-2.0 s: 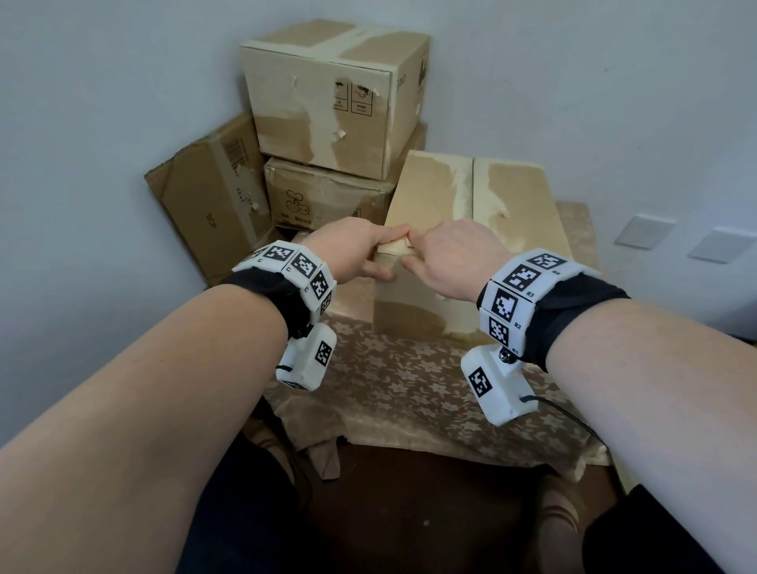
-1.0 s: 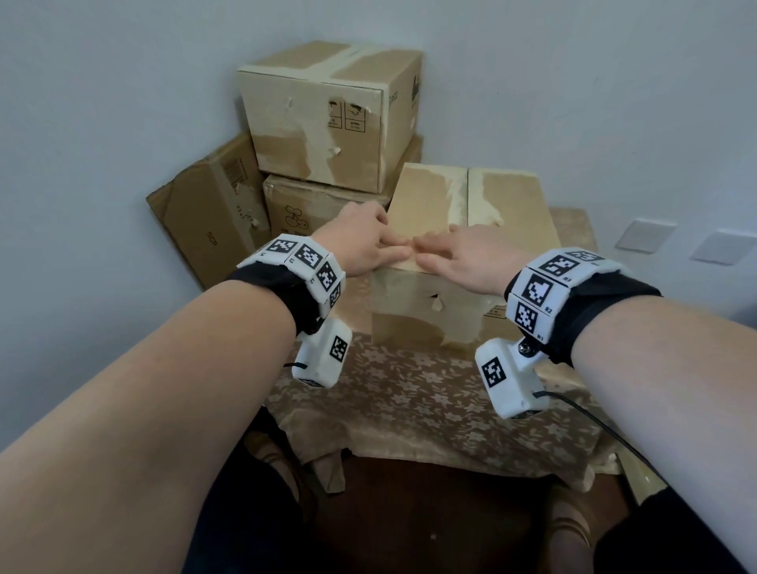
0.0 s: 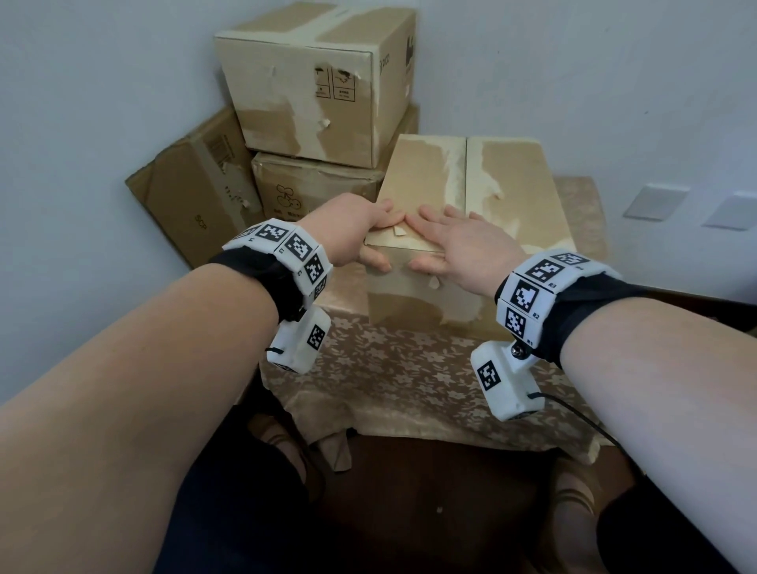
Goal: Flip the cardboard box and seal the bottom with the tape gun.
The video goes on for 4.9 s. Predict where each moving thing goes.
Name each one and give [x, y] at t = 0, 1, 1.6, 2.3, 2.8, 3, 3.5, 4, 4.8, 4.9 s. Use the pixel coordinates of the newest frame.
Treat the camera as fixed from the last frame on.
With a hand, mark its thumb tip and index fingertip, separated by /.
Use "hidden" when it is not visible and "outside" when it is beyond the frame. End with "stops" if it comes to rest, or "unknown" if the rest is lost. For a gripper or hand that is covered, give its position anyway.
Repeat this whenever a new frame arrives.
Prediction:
left hand: [389, 270]/[400, 209] [453, 232]/[407, 233] [517, 272]/[503, 211] [534, 280]/[507, 212] [575, 269]/[543, 208] [569, 281]/[550, 206] [507, 228]/[468, 214] [504, 227]/[471, 200] [499, 256]/[474, 219] [495, 264]/[476, 222]
right hand: [406, 260]/[406, 211] [496, 219]/[489, 200] [530, 236]/[512, 217] [543, 218]/[517, 214] [574, 210]/[554, 210] [575, 217]/[565, 209] [566, 227]/[551, 227] [530, 234]/[519, 211] [528, 242]/[517, 213] [524, 248]/[519, 214]

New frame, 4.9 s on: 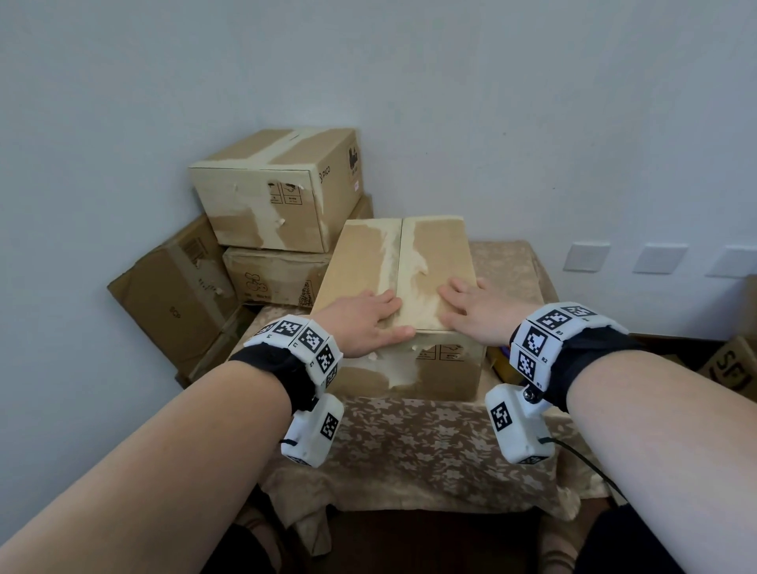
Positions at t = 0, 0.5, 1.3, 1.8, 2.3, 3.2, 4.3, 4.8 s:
cardboard box with torn tape marks: [400, 303] [400, 303] [398, 304] [415, 278] [450, 242] [441, 246] [446, 250] [444, 234]
left hand: [412, 331]/[401, 295] [385, 333]/[397, 302] [323, 337]/[332, 289] [336, 274]/[339, 267] [387, 191]/[397, 187] [458, 252]/[423, 227] [367, 250]/[365, 244] [380, 234]/[378, 240]
right hand: [439, 314]/[437, 285] [464, 343]/[453, 300] [456, 348]/[457, 296] [461, 280]/[480, 258] [518, 242]/[531, 203] [497, 257]/[480, 247] [522, 227]/[537, 229] [511, 221]/[532, 218]

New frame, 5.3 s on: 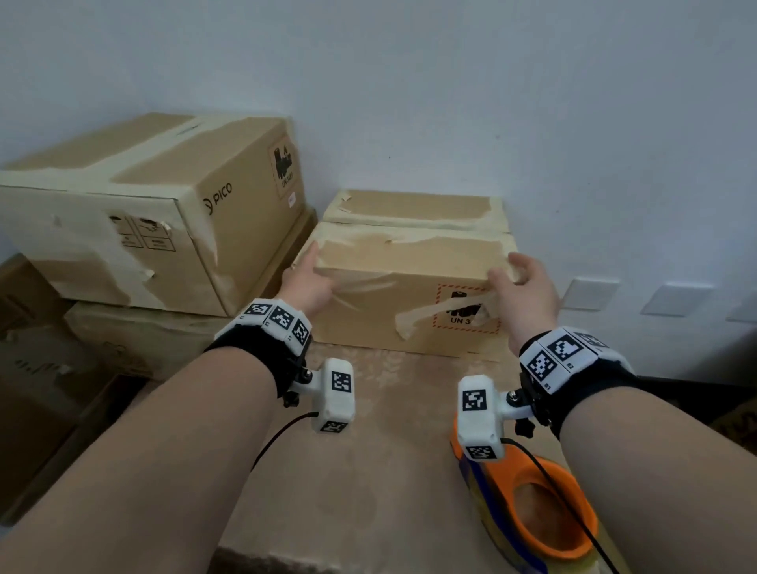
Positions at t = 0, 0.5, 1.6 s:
cardboard box with torn tape marks: [412, 275] [410, 277] [401, 313]
orange and blue tape gun: [523, 497] [523, 497] [441, 476]
left hand: [340, 279]/[318, 239] [335, 286]/[315, 244] [330, 445]/[331, 431]
right hand: [495, 268]/[510, 253] [486, 267]/[505, 251] [455, 478]/[463, 483]

